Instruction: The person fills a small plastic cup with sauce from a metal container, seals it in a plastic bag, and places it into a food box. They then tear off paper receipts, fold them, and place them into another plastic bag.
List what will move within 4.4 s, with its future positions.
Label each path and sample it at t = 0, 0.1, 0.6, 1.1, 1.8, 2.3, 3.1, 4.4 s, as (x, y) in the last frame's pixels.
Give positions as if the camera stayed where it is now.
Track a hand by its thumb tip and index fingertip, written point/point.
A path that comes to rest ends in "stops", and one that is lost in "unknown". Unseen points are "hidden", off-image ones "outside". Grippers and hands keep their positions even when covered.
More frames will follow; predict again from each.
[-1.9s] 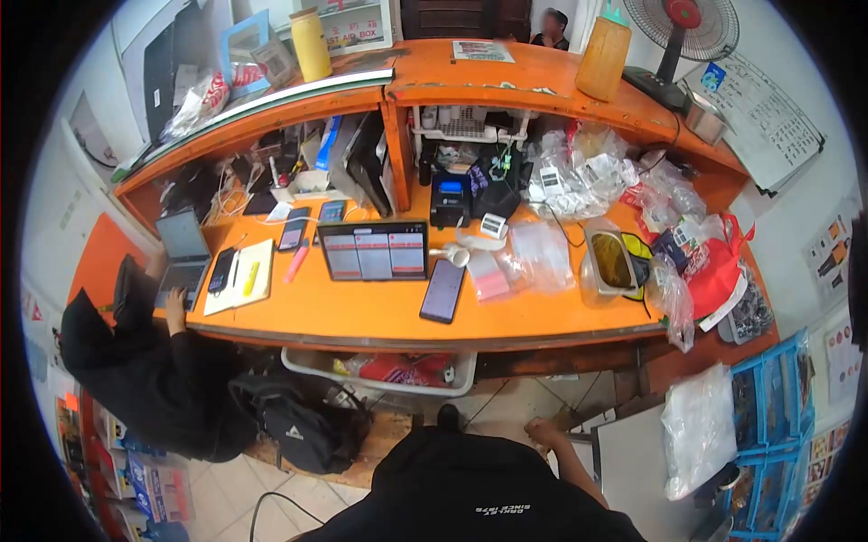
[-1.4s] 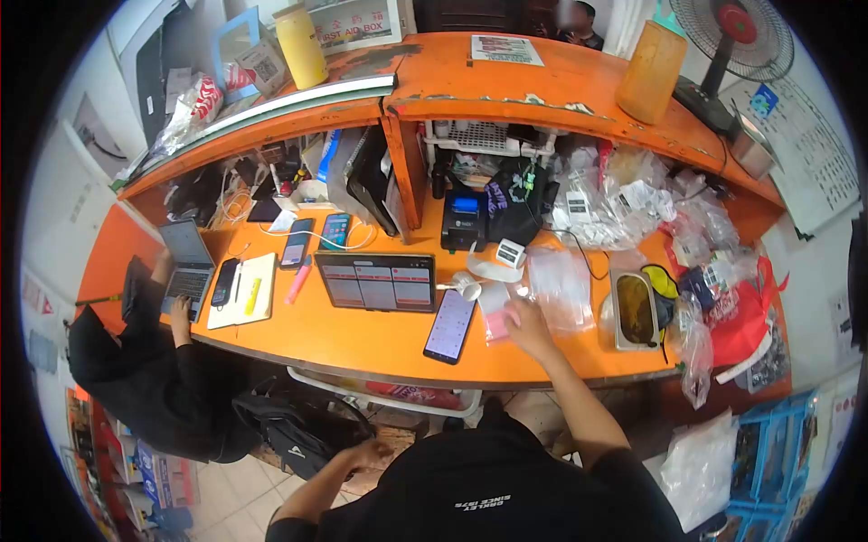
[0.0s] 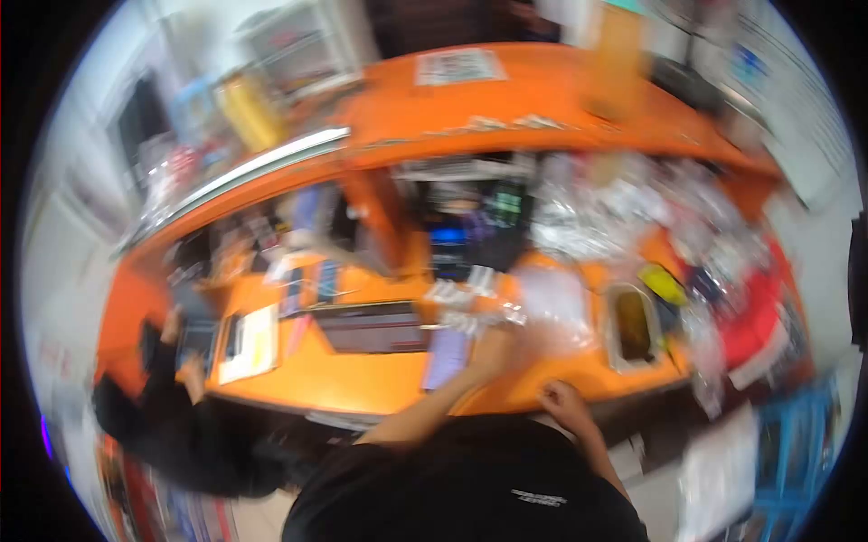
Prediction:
pack of pink-edged zip bags: (499, 318) (503, 329) (501, 335) (504, 340) (505, 339) (497, 341) stops
small clear zip bag: hidden hidden hidden hidden hidden hidden (535, 377) (581, 433)
left hand: (516, 339)/(515, 337) (514, 352)/(513, 348) (499, 365)/(502, 360) (501, 339)/(494, 336) (489, 338)/(494, 327) (498, 290)/(498, 286) (535, 367)/(535, 362) (585, 427)/(577, 430)
right hand: (540, 392)/(542, 389) (532, 380)/(531, 373) (531, 361)/(527, 356) (533, 373)/(536, 368) (534, 346)/(535, 339) (556, 377)/(559, 370) (545, 368)/(535, 367) (585, 436)/(579, 441)

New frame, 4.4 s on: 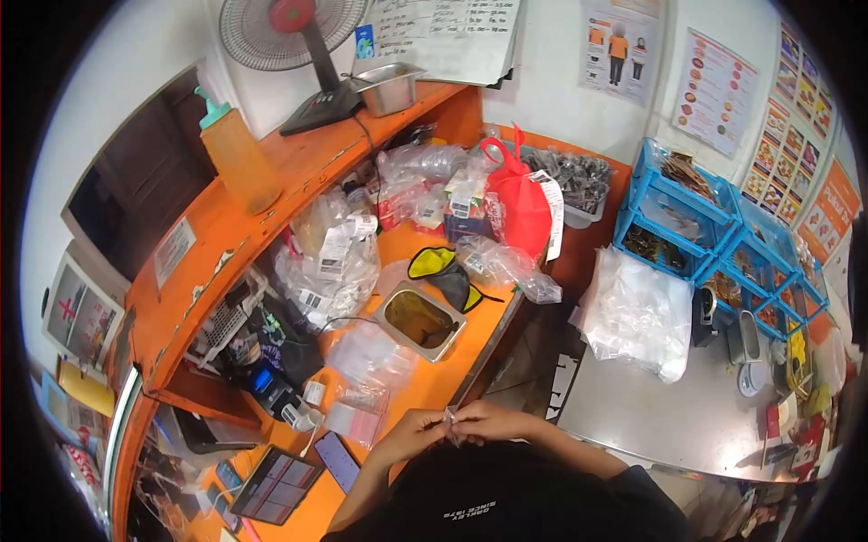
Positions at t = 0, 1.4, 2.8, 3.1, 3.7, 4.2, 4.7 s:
small clear zip bag: (452, 425) (403, 456) (774, 443) (772, 431) (771, 421) (770, 422) (780, 432)
red and white food box: hidden hidden (801, 420) (793, 415) (786, 408) (782, 403) (785, 409)
left hand: (448, 420)/(449, 426) (414, 457)/(392, 442) (774, 445)/(780, 440) (774, 430)/(778, 428) (771, 421)/(775, 419) (771, 422)/(773, 419) (777, 437)/(788, 422)
right hand: (453, 426)/(457, 431) (406, 466)/(405, 464) (758, 480)/(756, 480) (753, 472)/(754, 473) stops

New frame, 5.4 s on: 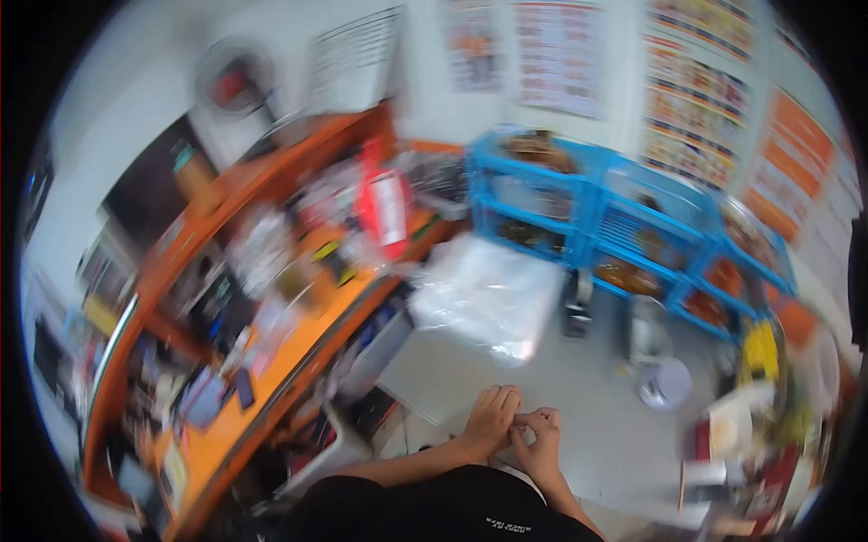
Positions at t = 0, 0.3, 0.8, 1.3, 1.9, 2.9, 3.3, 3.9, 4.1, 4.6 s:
small clear zip bag: (517, 421) (384, 410) (272, 379) (256, 324) (280, 292) (278, 292) (280, 290) (278, 293) (278, 295) (261, 296)
rectangular metal sauce container: (296, 282) (296, 282) (296, 282) (296, 282) (290, 282) (292, 281) (286, 273) (286, 276) (286, 278) (256, 267)
small black ladle: hidden hidden (294, 283) (294, 283) (291, 288) (312, 291) (327, 301) (309, 287) stops
left hand: (517, 419)/(513, 400) (391, 416)/(375, 393) (282, 376)/(268, 371) (268, 315)/(256, 316) (277, 278)/(280, 276) (283, 282)/(286, 279) (287, 280)/(290, 277) (279, 279)/(281, 278) (279, 281)/(281, 280) (270, 294)/(259, 285)
right hand: (510, 429)/(513, 422) (383, 415)/(385, 413) (300, 345)/(299, 338) (290, 284)/(292, 276) (295, 285)/(299, 284) (330, 297)/(328, 291) (342, 302)/(341, 298) (329, 292)/(329, 289) (326, 290)/(326, 286) (322, 289)/(322, 286)

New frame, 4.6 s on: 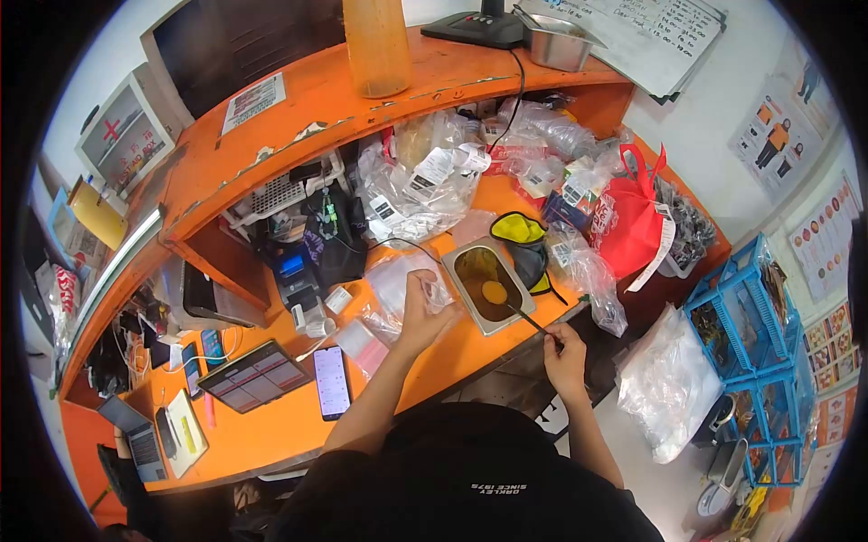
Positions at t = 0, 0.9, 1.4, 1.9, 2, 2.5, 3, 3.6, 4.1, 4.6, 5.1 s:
small clear zip bag: (435, 297) (496, 323) (487, 319) (477, 316) (449, 300) (437, 288) (466, 278) (469, 281) (473, 280) (473, 280) (449, 280)
small black ladle: (511, 306) (520, 312) (494, 297) (511, 306) (512, 302) (510, 305) (513, 270) (509, 277) (514, 274) (512, 277) (512, 264)
left hand: (458, 302)/(435, 273) (500, 333)/(498, 298) (530, 344)/(541, 322) (487, 324)/(483, 298) (470, 306)/(457, 285) (459, 287)/(443, 267) (486, 282)/(471, 264) (490, 282)/(477, 262) (493, 286)/(478, 267) (492, 282)/(481, 261) (469, 282)/(457, 266)
right hand: (549, 333)/(549, 327) (540, 332)/(548, 328) (527, 343)/(543, 329) (534, 330)/(544, 325) (538, 326)/(546, 320) (543, 328)/(547, 321) (563, 299)/(564, 291) (561, 302)/(561, 293) (568, 300)/(569, 291) (566, 296)/(566, 288) (553, 289)/(554, 282)

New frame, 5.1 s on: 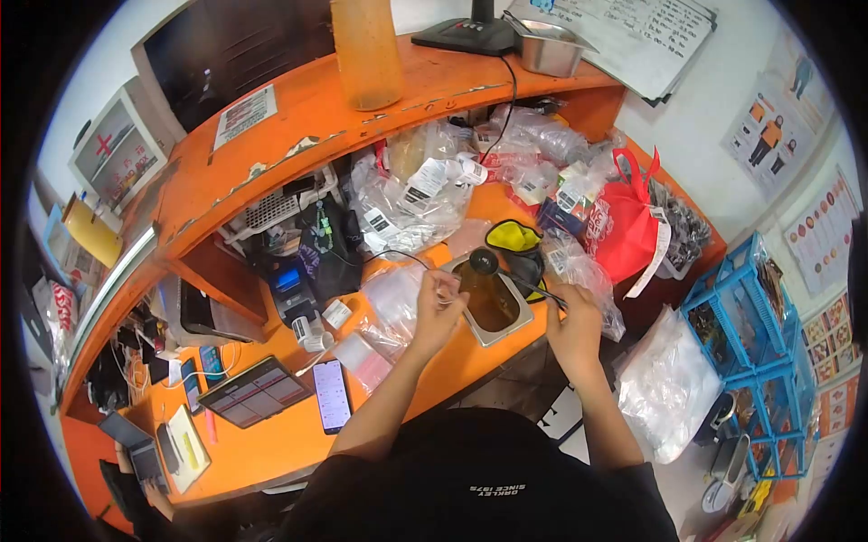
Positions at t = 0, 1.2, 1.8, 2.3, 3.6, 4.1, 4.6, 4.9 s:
small clear zip bag: (446, 293) (425, 299) (440, 292) (453, 287) (463, 289) (479, 315) (484, 332) (486, 340)
small black ladle: (509, 275) (486, 294) (514, 276) (517, 279) (510, 277) hidden hidden hidden
left hand: (467, 294)/(454, 278) (443, 296)/(428, 283) (458, 291)/(445, 277) (471, 288)/(456, 274) (483, 290)/(469, 274) (504, 317)/(469, 286) (475, 306)/(476, 301) (480, 319)/(486, 309)
right hand: (551, 299)/(551, 292) (521, 301)/(523, 297) (555, 299)/(557, 291) (566, 304)/(565, 296) (560, 307)/(560, 299) (505, 323)/(505, 304) (495, 315)/(494, 308) (492, 318)/(493, 316)

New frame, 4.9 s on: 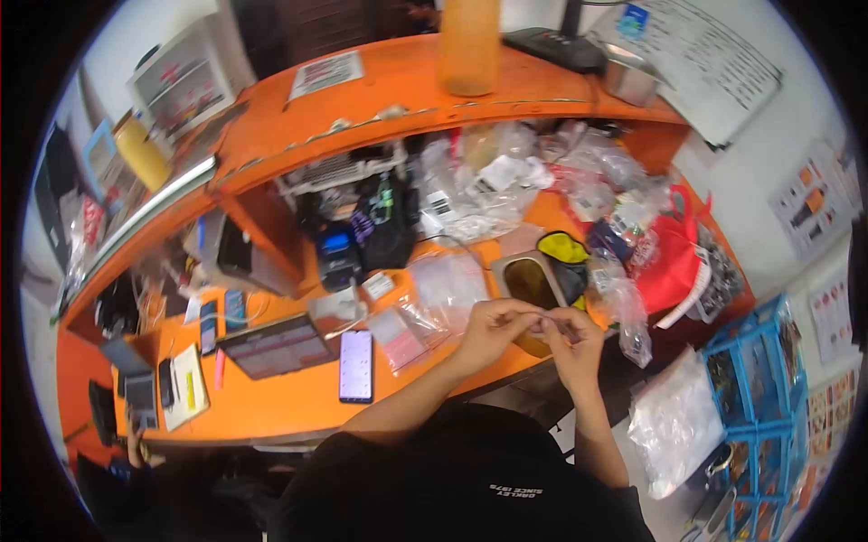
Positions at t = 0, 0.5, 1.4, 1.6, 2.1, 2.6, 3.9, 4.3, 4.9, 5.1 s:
small clear zip bag: (534, 336) (479, 324) (533, 381) (540, 386) (729, 467) hidden hidden hidden hidden hidden
small clear zip bag: hidden hidden hidden hidden (439, 275) (563, 370) (500, 375) (500, 379) (503, 388) (516, 367)
left hand: (533, 315)/(539, 307) (474, 308)/(479, 307) (425, 331)/(418, 321) (431, 321)/(422, 317) (433, 268)/(434, 270) (566, 358)/(565, 361) (498, 358)/(485, 370) (490, 361)/(481, 363) (500, 397)/(488, 344) (513, 382)/(500, 343)
right hand: (545, 316)/(545, 314) (563, 338)/(566, 336) (534, 379)/(539, 381) (546, 389)/(551, 387) (725, 465)/(726, 466) (569, 371)/(570, 366) (501, 352)/(503, 354) (497, 375)/(503, 367) (508, 370)/(511, 388) (518, 355)/(521, 354)

